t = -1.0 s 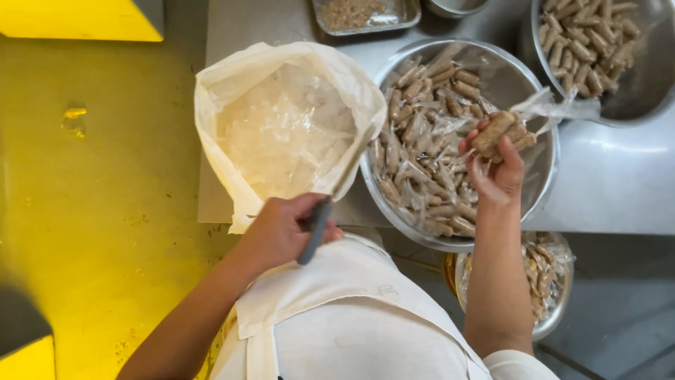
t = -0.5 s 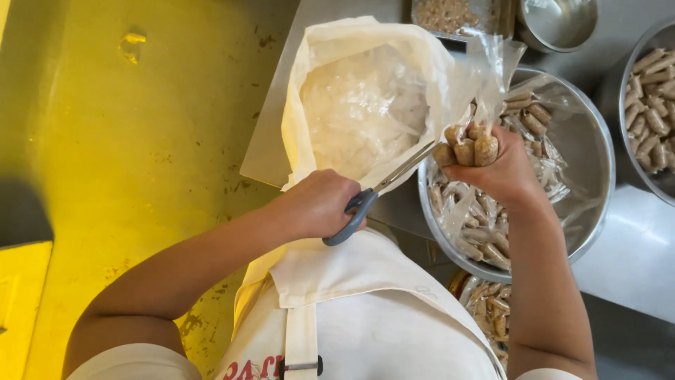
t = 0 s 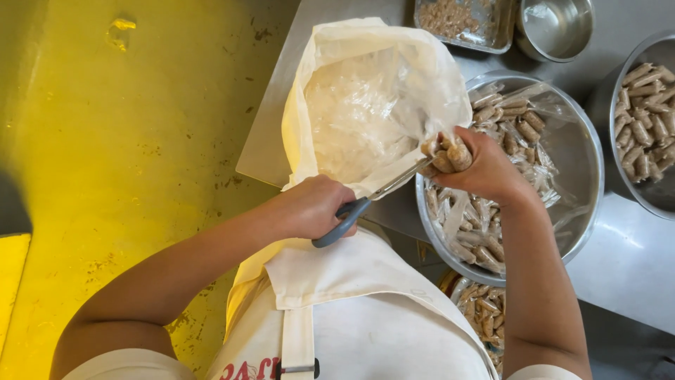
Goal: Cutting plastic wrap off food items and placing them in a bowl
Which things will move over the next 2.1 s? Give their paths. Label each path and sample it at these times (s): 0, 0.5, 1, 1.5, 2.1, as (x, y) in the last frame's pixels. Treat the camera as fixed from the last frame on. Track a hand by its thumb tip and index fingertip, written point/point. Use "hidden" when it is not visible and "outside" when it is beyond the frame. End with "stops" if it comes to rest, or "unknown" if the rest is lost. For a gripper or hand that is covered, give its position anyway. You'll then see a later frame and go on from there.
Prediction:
gray-handled scissors: (368, 202) (356, 194) (354, 183) (338, 170) (397, 185)
bunch of small sausages: (446, 153) (434, 155) (420, 157) (426, 132) (464, 85)
left hand: (356, 230)/(343, 224) (344, 226)/(334, 221) (344, 215)/(338, 214) (332, 202)/(334, 203) (402, 209)/(403, 225)
right hand: (435, 190)/(438, 156) (429, 189)/(425, 156) (427, 177)/(413, 153) (421, 158)/(423, 129) (451, 75)/(449, 65)

